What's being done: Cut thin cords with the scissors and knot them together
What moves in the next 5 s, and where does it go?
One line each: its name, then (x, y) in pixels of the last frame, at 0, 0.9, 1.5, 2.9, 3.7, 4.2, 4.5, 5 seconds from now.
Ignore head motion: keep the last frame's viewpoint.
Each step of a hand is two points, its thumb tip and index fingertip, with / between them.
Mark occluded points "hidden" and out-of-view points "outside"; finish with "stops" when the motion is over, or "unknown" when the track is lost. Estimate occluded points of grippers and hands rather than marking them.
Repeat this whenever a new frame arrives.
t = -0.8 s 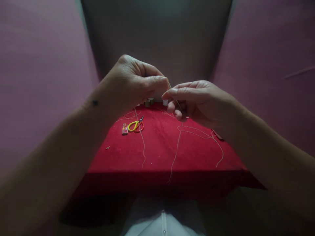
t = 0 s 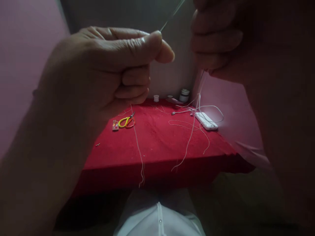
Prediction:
pair of thin pale cords: (170, 18) (159, 78) (162, 88) (155, 116) (157, 117) (157, 117) (157, 118) (155, 120)
left hand: (164, 44)/(170, 61) (157, 94)/(161, 100) (163, 106)/(167, 99) (153, 109)/(156, 108) (155, 116)/(154, 116) (157, 117)/(157, 117) (155, 117)/(155, 118) (155, 118)/(151, 120)
right hand: (207, 3)/(206, 3) (166, 80)/(172, 81) (165, 87)/(175, 88) (157, 115)/(157, 119) (160, 115)/(160, 120) (158, 115)/(159, 121) (157, 117)/(159, 122) (158, 122)/(159, 123)

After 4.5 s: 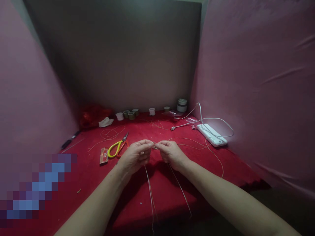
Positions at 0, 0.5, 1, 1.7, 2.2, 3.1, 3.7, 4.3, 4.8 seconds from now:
left hand: (153, 144)/(152, 146) (152, 145)/(148, 148) (157, 151)/(158, 153) (156, 151)/(157, 148) (156, 153)/(155, 155) (154, 151)/(152, 153) (159, 149)/(159, 144) (158, 148)/(157, 150) (156, 150)/(157, 151)
right hand: (155, 144)/(158, 149) (157, 151)/(159, 151) (158, 150)/(161, 151) (158, 148)/(162, 151) (158, 150)/(162, 153) (156, 148)/(159, 152) (156, 149)/(159, 149) (160, 144)/(161, 145) (156, 147)/(159, 151)

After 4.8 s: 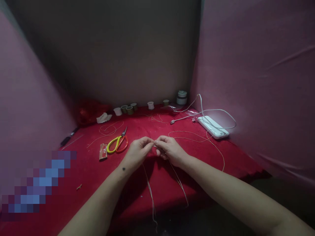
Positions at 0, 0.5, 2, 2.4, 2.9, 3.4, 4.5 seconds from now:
left hand: (154, 144)/(156, 146) (157, 141)/(157, 146) (151, 139)/(149, 143) (152, 141)/(150, 145) (155, 144)/(153, 147) (151, 144)/(151, 145) (148, 168)/(149, 160)
right hand: (154, 141)/(158, 146) (157, 138)/(158, 143) (155, 142)/(155, 139) (157, 143)/(153, 135) (160, 148)/(156, 141) (165, 148)/(160, 143) (176, 172)/(171, 173)

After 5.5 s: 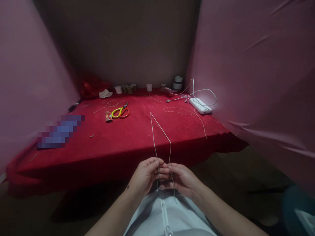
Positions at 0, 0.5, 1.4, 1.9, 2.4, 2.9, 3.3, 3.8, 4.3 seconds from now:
left hand: (161, 161)/(163, 163) (151, 160)/(154, 164) (151, 119)/(147, 121) (145, 117)/(145, 120) (148, 114)/(148, 116) (146, 117)/(147, 119) (143, 116)/(144, 119) (146, 117)/(147, 120) (146, 117)/(147, 120)
right hand: (167, 166)/(164, 168) (169, 170)/(168, 174) (158, 116)/(156, 116) (153, 114)/(154, 116) (153, 112)/(153, 113) (152, 114)/(152, 116) (152, 114)/(152, 116) (154, 113)/(153, 114) (150, 114)/(148, 116)

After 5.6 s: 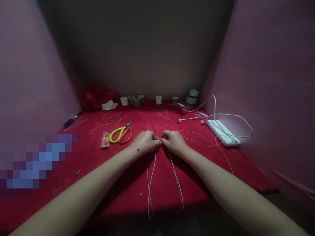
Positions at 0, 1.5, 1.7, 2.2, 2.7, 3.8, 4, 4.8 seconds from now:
left hand: (160, 142)/(155, 144) (156, 136)/(156, 138) (156, 134)/(156, 137) (159, 133)/(158, 135) (158, 136)/(156, 137) (157, 139)/(156, 139) (157, 138)/(156, 139) (158, 140)/(159, 137)
right hand: (162, 139)/(161, 139) (160, 135)/(159, 137) (159, 135)/(159, 136) (162, 137)/(160, 133) (159, 137)/(161, 139) (157, 138)/(160, 140) (158, 137)/(160, 140) (158, 134)/(160, 137)

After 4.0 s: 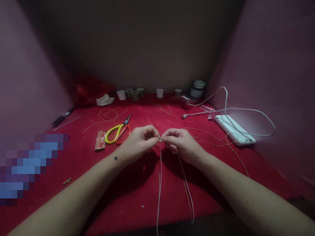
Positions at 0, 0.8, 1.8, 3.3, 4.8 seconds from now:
right hand: (162, 138)/(164, 141) (162, 135)/(163, 137) (164, 139)/(165, 138) (164, 139)/(170, 143) (162, 138)/(167, 142)

